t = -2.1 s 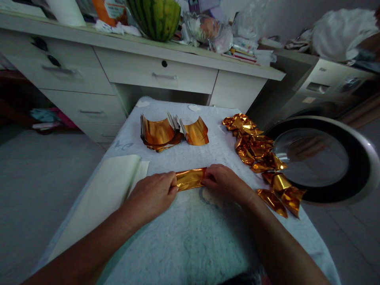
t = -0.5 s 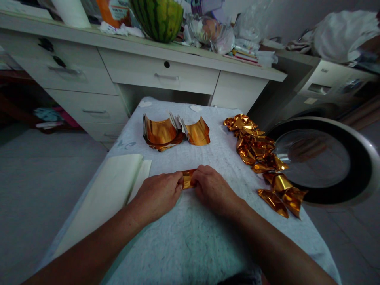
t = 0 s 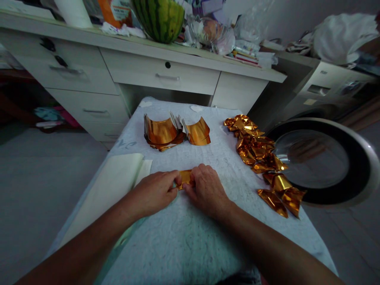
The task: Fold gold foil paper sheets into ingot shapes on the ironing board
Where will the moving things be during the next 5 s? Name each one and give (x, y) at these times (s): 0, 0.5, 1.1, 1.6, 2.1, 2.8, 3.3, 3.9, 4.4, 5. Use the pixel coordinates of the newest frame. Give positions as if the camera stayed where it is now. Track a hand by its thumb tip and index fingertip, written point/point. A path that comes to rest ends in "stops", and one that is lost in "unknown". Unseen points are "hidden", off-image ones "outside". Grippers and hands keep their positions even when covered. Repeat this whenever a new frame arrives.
gold foil sheet with white backing: (186, 178) (186, 177) (190, 178) (193, 178) (189, 179) (186, 180) (186, 179) (192, 178) (193, 177) (195, 172)
left hand: (176, 188)/(178, 188) (181, 186)/(177, 187) (177, 187)/(176, 189) (177, 187)/(176, 189) (176, 186)/(176, 188) (179, 185)/(180, 176) (173, 186)/(182, 175) (176, 185)/(181, 178) (177, 185)/(186, 166) (184, 175)/(185, 176)
right hand: (184, 184)/(191, 181) (183, 185)/(191, 180) (195, 182)/(199, 168) (210, 181)/(213, 165) (200, 180)/(197, 183) (194, 180)/(193, 180) (183, 185)/(192, 177) (200, 181)/(208, 167) (211, 181)/(208, 167) (208, 177)/(207, 167)

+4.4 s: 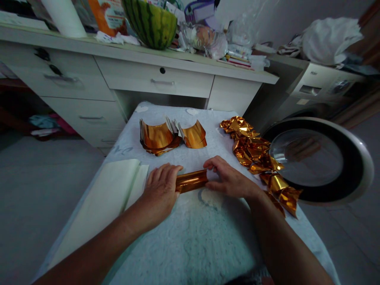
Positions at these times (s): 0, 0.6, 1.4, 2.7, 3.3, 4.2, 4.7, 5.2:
gold foil sheet with white backing: (190, 181) (191, 176) (194, 171) (186, 170) (185, 174) (186, 186) (192, 186) (192, 188)
left hand: (175, 189)/(182, 170) (181, 180)/(182, 180) (182, 176)/(180, 168) (175, 164)/(178, 160) (175, 166)/(174, 163) (174, 184)/(182, 175) (187, 195)/(196, 188) (193, 210)/(195, 187)
right hand: (208, 184)/(205, 170) (205, 180)/(203, 171) (207, 167)/(207, 167) (208, 161)/(208, 155) (201, 170)/(205, 170) (203, 179)/(197, 178) (205, 198)/(201, 181) (209, 195)/(203, 184)

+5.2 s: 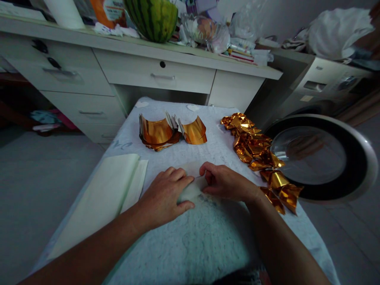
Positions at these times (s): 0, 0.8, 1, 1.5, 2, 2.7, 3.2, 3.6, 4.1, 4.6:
gold foil sheet with white backing: (191, 184) (189, 178) (189, 176) (187, 177) (186, 176) (185, 172) stops
left hand: (192, 205)/(194, 183) (183, 187)/(184, 192) (180, 180)/(185, 180) (177, 182)/(181, 173) (178, 180)/(181, 164) (182, 179)/(178, 182) (184, 177)/(183, 176) (184, 178)/(182, 176) (183, 178)/(182, 177) (180, 177)/(178, 159)
right hand: (208, 190)/(202, 180) (201, 181)/(200, 186) (198, 175)/(199, 179) (196, 176)/(198, 166) (197, 175)/(201, 171) (196, 171)/(202, 173) (197, 172)/(202, 174) (196, 174)/(202, 176) (197, 172)/(203, 176) (197, 168)/(201, 172)

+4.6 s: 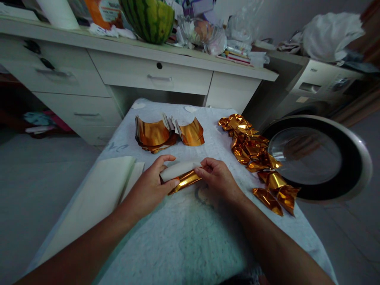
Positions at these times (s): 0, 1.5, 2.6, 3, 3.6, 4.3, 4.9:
gold foil sheet with white backing: (180, 175) (180, 175) (179, 175) (181, 181) stops
left hand: (177, 180)/(175, 161) (180, 196)/(194, 186) (182, 197)/(193, 189) (175, 186)/(173, 191) (172, 192)/(170, 189) stops
right hand: (194, 170)/(199, 174) (194, 174)/(199, 177) (195, 177)/(190, 179) (188, 181)/(188, 181) (181, 185)/(187, 179) (173, 188)/(188, 180) (182, 184)/(193, 175)

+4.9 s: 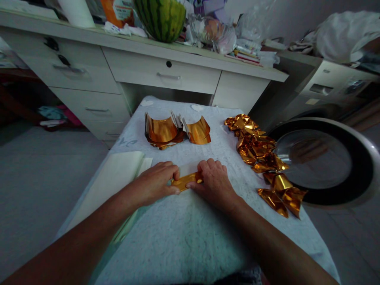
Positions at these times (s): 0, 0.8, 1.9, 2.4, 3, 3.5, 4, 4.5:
left hand: (177, 189)/(177, 184) (176, 189)/(176, 184) (176, 190)/(176, 184) (176, 190)/(176, 185) (184, 178)/(178, 184) (182, 177)/(185, 164) (185, 178)/(186, 174) (187, 174)/(187, 174)
right hand: (188, 181)/(199, 173) (205, 176)/(210, 166) (204, 171)/(204, 170) (205, 172)/(203, 168) (204, 171)/(203, 167) (204, 172)/(204, 172) (204, 175)/(200, 167) (203, 171)/(204, 170)

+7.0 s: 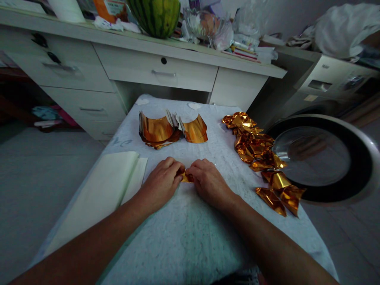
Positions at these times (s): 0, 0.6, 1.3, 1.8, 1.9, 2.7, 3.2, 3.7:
gold foil sheet with white backing: (185, 176) (182, 175) (188, 176) (187, 176) (187, 176) (182, 174) (183, 167) (185, 176)
left hand: (181, 175)/(184, 175) (177, 176)/(184, 175) (173, 177)/(186, 174) (182, 181)/(187, 174) (184, 183)/(187, 174) (172, 172)/(180, 171) (178, 179)/(189, 171) (182, 189)/(187, 180)
right hand: (192, 175)/(185, 179) (184, 175)/(187, 171) (202, 174)/(201, 162) (196, 181)/(192, 179) (196, 181)/(191, 179) (194, 181)/(186, 183) (192, 180)/(185, 184) (194, 185)/(193, 187)

